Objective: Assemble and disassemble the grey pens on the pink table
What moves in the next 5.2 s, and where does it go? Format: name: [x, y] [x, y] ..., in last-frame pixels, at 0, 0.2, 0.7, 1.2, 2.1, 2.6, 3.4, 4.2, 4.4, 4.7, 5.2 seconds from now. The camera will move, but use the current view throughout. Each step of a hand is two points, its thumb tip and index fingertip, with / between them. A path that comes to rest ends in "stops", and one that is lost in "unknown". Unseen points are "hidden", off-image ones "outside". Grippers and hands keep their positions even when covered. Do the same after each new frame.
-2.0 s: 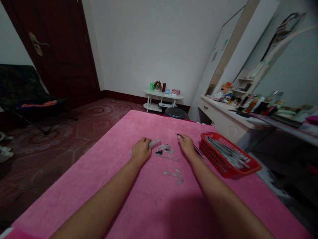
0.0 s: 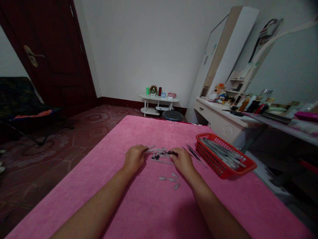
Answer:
grey pen barrel: [151, 150] [151, 150] [151, 151] [153, 154] [142, 142] [143, 142] [145, 143] [151, 150] [153, 151] stops
left hand: [148, 151]/[149, 150] [150, 151]/[151, 150] [149, 151]/[150, 150] [151, 155]/[155, 154] [141, 144]/[143, 143] [142, 145]/[143, 143] [143, 146]/[145, 144] [151, 152]/[153, 151] [152, 153]/[154, 151] [152, 153]/[154, 152] [153, 153]/[155, 154]
right hand: [172, 156]/[168, 154] [171, 155]/[167, 153] [172, 154]/[167, 153] [170, 156]/[165, 154] [162, 155]/[157, 154] [161, 161]/[158, 160] [161, 156]/[157, 155] [166, 151]/[164, 149] stops

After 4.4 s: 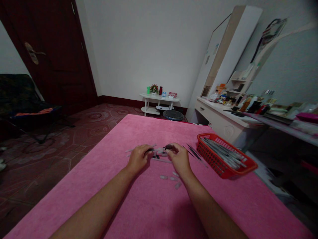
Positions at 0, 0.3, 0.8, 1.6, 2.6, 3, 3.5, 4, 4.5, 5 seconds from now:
grey pen barrel: [154, 150] [155, 150] [156, 150] [158, 152] [159, 152] [159, 153] [159, 153] [159, 153] [160, 153] [175, 147]
left hand: [154, 152]/[155, 150] [154, 152]/[156, 151] [154, 152]/[156, 153] [155, 154]/[158, 153] [155, 155]/[158, 154] [156, 156]/[158, 155] [157, 156]/[160, 154] [155, 156]/[159, 154] [156, 156]/[159, 155] [168, 184]/[169, 176]
right hand: [167, 150]/[165, 148] [169, 152]/[166, 150] [169, 151]/[166, 149] [170, 152]/[168, 153] [169, 150]/[170, 159] [169, 149]/[169, 160] [169, 149]/[170, 159] [169, 150]/[170, 157] [166, 151]/[167, 156] [182, 142]/[182, 144]

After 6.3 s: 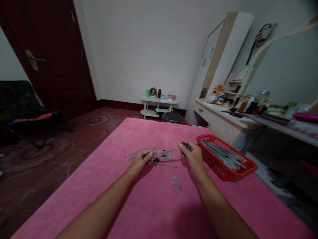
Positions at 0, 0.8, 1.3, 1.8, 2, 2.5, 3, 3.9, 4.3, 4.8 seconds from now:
grey pen barrel: [169, 151] [153, 159] [153, 160] [157, 160] [162, 159] [211, 143] hidden hidden hidden hidden
thin black pen refill: hidden hidden hidden hidden hidden hidden [188, 153] [175, 152] [170, 154] [168, 154]
left hand: [154, 152]/[154, 161] [148, 147]/[147, 155] [147, 147]/[146, 156] [150, 150]/[150, 159] [157, 156]/[158, 161] [150, 155]/[151, 155] [149, 155]/[151, 154] [148, 157]/[150, 154] [148, 154]/[150, 154] [148, 153]/[150, 152]
right hand: [180, 144]/[180, 147] [162, 163]/[156, 161] [161, 163]/[156, 162] [159, 164]/[159, 168] [167, 162]/[164, 163] [216, 146]/[217, 145] [193, 153]/[192, 150] [184, 158]/[179, 156] [179, 159]/[173, 157] [178, 158]/[172, 156]

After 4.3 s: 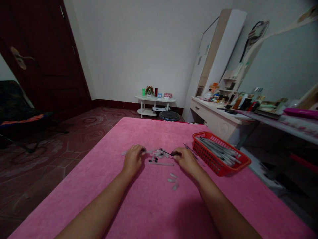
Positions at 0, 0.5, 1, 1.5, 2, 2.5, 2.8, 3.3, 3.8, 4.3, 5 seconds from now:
grey pen barrel: [147, 152] [146, 152] [151, 155] [148, 151] [136, 143] [138, 144] [142, 145] [151, 153] stops
thin black pen refill: [167, 153] [165, 153] [164, 156] [157, 148] hidden hidden hidden hidden hidden hidden hidden
small grey pen tip: hidden hidden hidden hidden hidden hidden [158, 158] [165, 152] stops
left hand: [145, 153]/[146, 153] [145, 152]/[146, 151] [150, 156]/[151, 156] [148, 153]/[150, 153] [138, 144]/[137, 144] [140, 145]/[139, 144] [143, 147]/[143, 146] [149, 156]/[152, 156] [150, 157]/[154, 157] stops
right hand: [176, 157]/[170, 155] [175, 156]/[169, 154] [178, 156]/[171, 155] [173, 146]/[171, 140] [160, 163]/[156, 159] [158, 162]/[154, 161] [159, 162]/[157, 160] [166, 152]/[166, 151] stops

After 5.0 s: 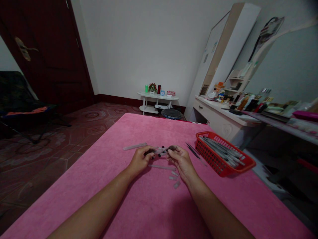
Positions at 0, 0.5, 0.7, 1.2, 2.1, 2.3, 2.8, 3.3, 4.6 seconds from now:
grey pen barrel: [156, 152] [156, 152] [157, 153] [157, 153] [160, 155] [160, 154] [159, 154] [160, 154] [169, 150]
right hand: [169, 151]/[169, 150] [167, 153]/[168, 151] [167, 153]/[167, 151] [168, 154]/[167, 152] [167, 151]/[166, 159] [167, 150]/[167, 157] [166, 153]/[165, 155] [166, 153]/[165, 155] [178, 145]/[179, 147]

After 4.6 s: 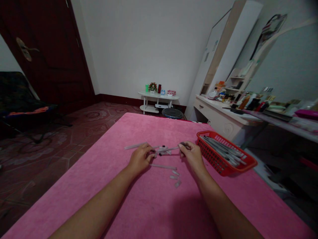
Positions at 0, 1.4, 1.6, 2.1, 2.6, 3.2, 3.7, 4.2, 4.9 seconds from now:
grey pen barrel: [170, 149] [176, 142] [173, 144] [171, 145] [168, 147] [159, 150] [156, 153] [156, 154] [210, 134]
translucent pen cap: [173, 177] [164, 157] [155, 147] [156, 148] [155, 150] hidden hidden hidden hidden
left hand: [153, 155]/[156, 154] [166, 157]/[170, 158] [155, 146]/[157, 146] [155, 148]/[158, 148] [153, 145]/[157, 150] [148, 142]/[151, 147] [144, 142]/[148, 146] [143, 141]/[147, 147] [147, 142]/[148, 140]
right hand: [179, 145]/[180, 147] [188, 139]/[186, 142] [188, 139]/[186, 142] [187, 139]/[186, 141] [182, 142]/[182, 143] [172, 151]/[167, 150] [169, 155]/[163, 152] [166, 152]/[165, 160] [216, 139]/[214, 137]

